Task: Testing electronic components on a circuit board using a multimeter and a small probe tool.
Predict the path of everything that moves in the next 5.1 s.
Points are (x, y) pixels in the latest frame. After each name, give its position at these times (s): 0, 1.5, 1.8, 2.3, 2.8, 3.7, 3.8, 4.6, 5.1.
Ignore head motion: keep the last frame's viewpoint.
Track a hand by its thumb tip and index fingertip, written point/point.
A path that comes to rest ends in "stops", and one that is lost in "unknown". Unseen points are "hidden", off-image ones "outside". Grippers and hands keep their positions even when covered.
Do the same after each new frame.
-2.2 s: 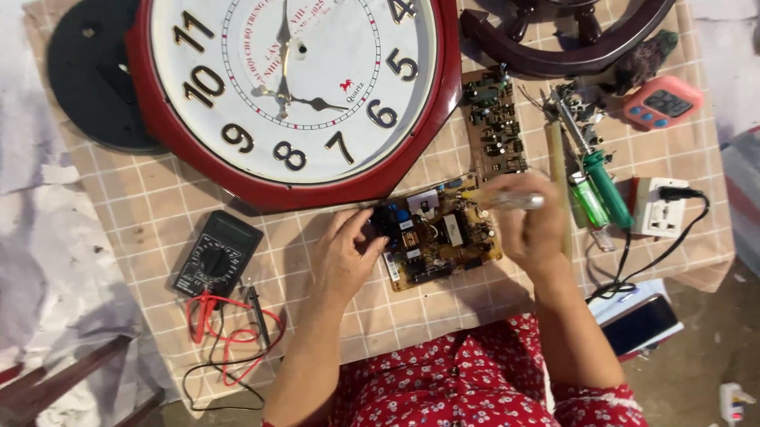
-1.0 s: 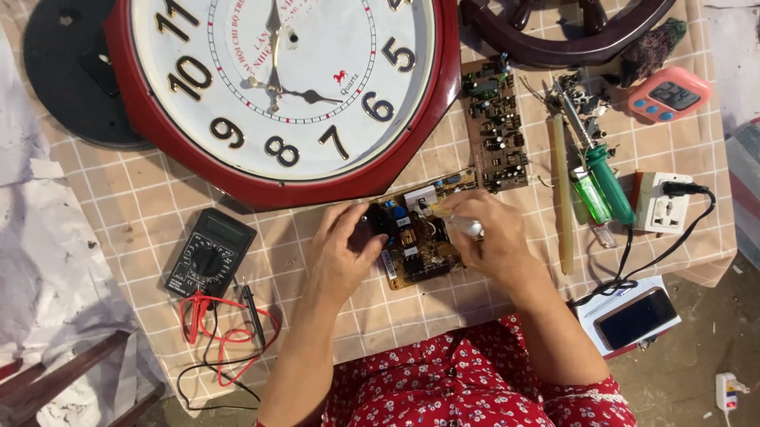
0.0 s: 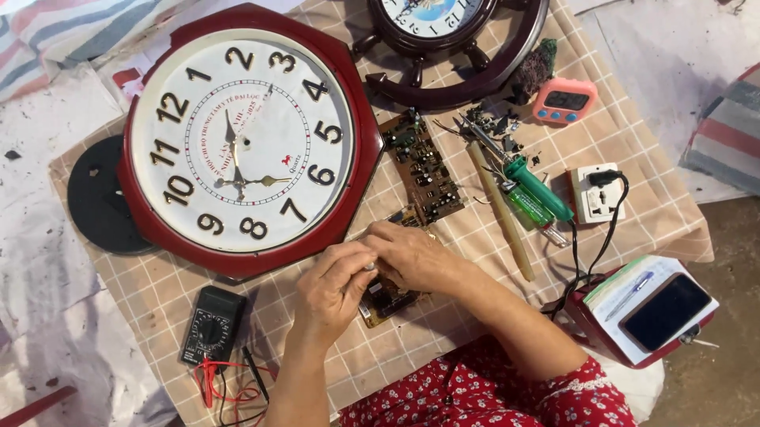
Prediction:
clear tester screwdriver with yellow tip: (369, 266) (359, 254) (360, 257) (362, 256) (368, 262) (359, 256) (362, 258) (414, 247) (419, 251)
left hand: (376, 266)/(376, 256) (386, 253)/(369, 244) (381, 252)/(379, 239) (382, 255)/(377, 241) (384, 260)/(380, 247) (373, 254)/(359, 252) (375, 255)/(367, 252) (434, 245)/(420, 240) (430, 254)/(436, 246)
right hand: (373, 259)/(372, 253) (369, 253)/(367, 245) (371, 252)/(371, 251) (370, 257)/(375, 250) (378, 251)/(373, 243) (457, 252)/(451, 248) stops

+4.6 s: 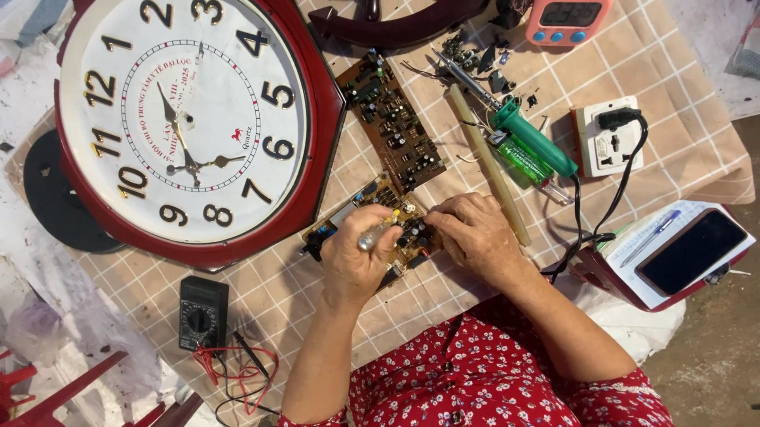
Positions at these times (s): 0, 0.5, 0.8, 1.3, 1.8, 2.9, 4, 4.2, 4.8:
clear tester screwdriver with yellow tip: (375, 232) (378, 239) (385, 244) (388, 228) (390, 232) (382, 240) (436, 255) (428, 259) (416, 264)
left hand: (399, 227)/(382, 223) (390, 243)/(401, 229) (417, 240)/(398, 225) (395, 233)/(398, 214) (409, 226)/(404, 219) (397, 241)/(399, 218) (352, 253)/(350, 239) (390, 236)/(407, 225) (419, 246)/(411, 224)
right hand: (438, 223)/(430, 220) (440, 223)/(430, 221) (439, 223)/(428, 220) (439, 222)/(430, 220) (440, 222)/(430, 220) (393, 224)/(399, 215) (431, 258)/(416, 246) (425, 267)/(411, 251) (398, 257)/(393, 246)

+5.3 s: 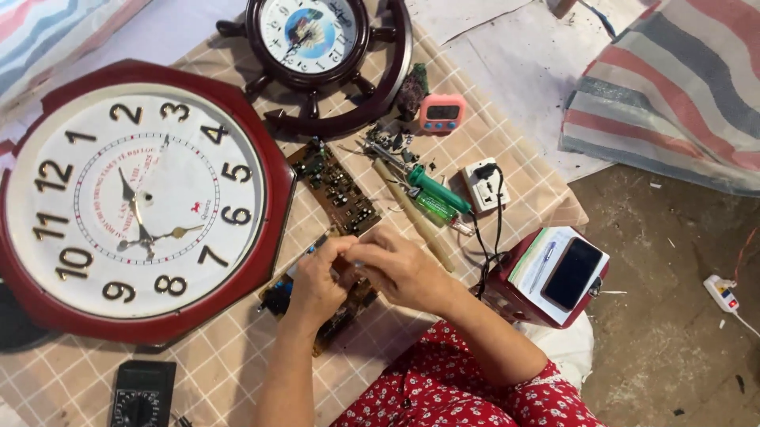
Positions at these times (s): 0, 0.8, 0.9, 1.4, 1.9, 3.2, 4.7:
clear tester screwdriver with yellow tip: (369, 273) (365, 272) (368, 276) (395, 258) (347, 310) (279, 325) (236, 335)
left hand: (363, 258)/(358, 255) (363, 264)/(360, 258) (366, 267)/(359, 259) (277, 300)/(271, 290) (261, 313)/(249, 293) (272, 316)/(264, 309) (244, 332)/(237, 321)
right hand: (356, 267)/(341, 252) (359, 274)/(353, 261) (361, 272)/(352, 264) (406, 266)/(401, 263) (358, 318)/(355, 315) (286, 330)/(275, 327) (254, 331)/(247, 324)

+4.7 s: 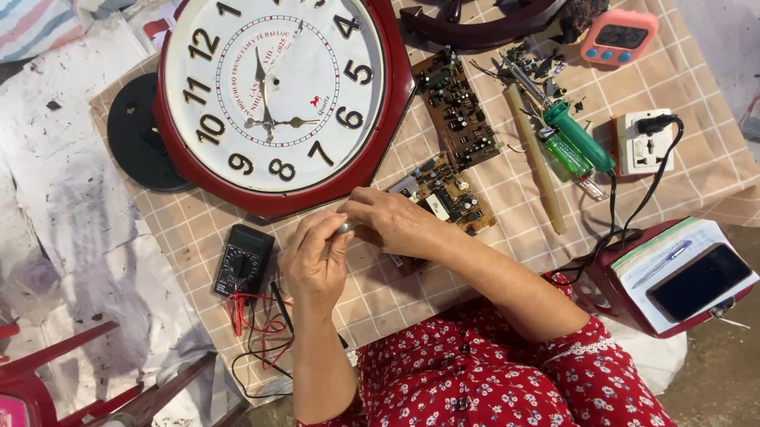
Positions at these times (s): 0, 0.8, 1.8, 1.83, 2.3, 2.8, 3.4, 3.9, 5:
clear tester screwdriver with yellow tip: (344, 228) (357, 235) (344, 229) (343, 228) (334, 227) (344, 222) (337, 228) (346, 222) (325, 238)
left hand: (352, 227)/(347, 216) (365, 235)/(364, 223) (350, 228)/(346, 219) (353, 229)/(345, 220) (350, 222)/(344, 216) (358, 225)/(337, 223) (354, 229)/(336, 226) (360, 221)/(338, 215) (338, 235)/(326, 231)
right hand: (353, 233)/(349, 224) (364, 236)/(351, 228) (352, 232)/(354, 220) (353, 231)/(353, 219) (450, 217)/(442, 207) (471, 227)/(468, 224) stops

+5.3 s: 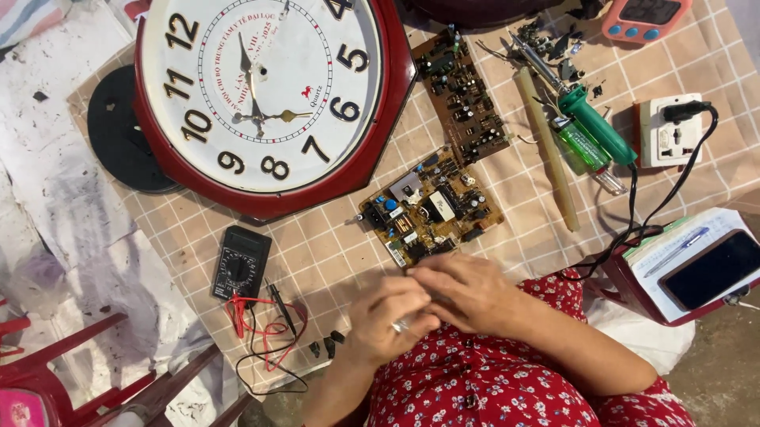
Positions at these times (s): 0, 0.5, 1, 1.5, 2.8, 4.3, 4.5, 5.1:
clear tester screwdriver with yellow tip: (401, 324) (506, 256) (517, 238) (547, 213) (517, 215) (491, 201) (493, 221) (479, 211)
left hand: (432, 315)/(423, 299) (356, 223)/(351, 209) (336, 227)/(339, 221) (359, 240)/(355, 232) (405, 268)/(390, 252) (398, 267)/(392, 253) (481, 254)/(481, 240) (519, 249)/(512, 232)
right hand: (423, 301)/(418, 270) (481, 261)/(476, 255) (500, 245)/(507, 238) (536, 212)/(533, 208) (521, 229)/(523, 215) (485, 198)/(486, 198) (473, 219)/(474, 213) (506, 222)/(502, 216)

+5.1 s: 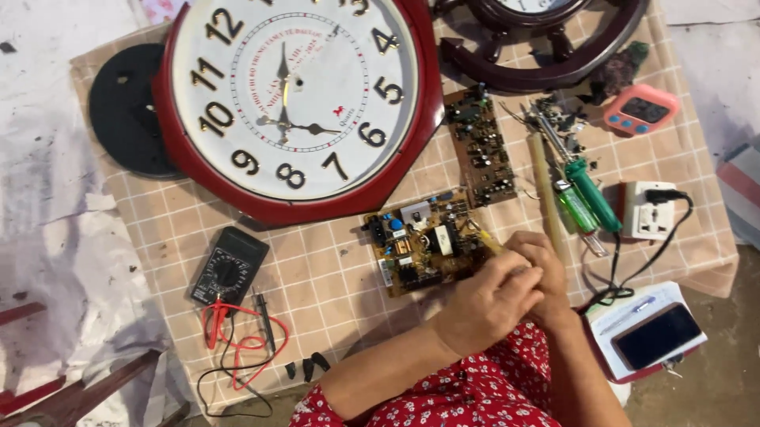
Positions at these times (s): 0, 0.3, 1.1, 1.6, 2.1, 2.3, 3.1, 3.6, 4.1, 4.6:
clear tester screwdriver with yellow tip: (496, 249) (496, 250) (486, 244) (475, 244) (464, 245) (436, 242) (372, 243) (395, 235) (410, 230) (407, 233)
left hand: (535, 290)/(534, 273) (521, 279)/(521, 278) (525, 277)/(526, 269) (518, 271)/(513, 258) (476, 251)/(462, 238) (443, 241)/(437, 227) (371, 248)/(370, 238) (403, 239)/(395, 226) (414, 244)/(415, 229) (423, 242)/(411, 231)
right hand: (516, 263)/(512, 257) (501, 270)/(507, 258) (497, 291)/(503, 254) (482, 284)/(487, 246) (502, 249)/(499, 227) (533, 239)/(524, 227) (525, 239)/(515, 237) (525, 234)/(516, 235) (524, 237)/(516, 237) (522, 241)/(514, 240)

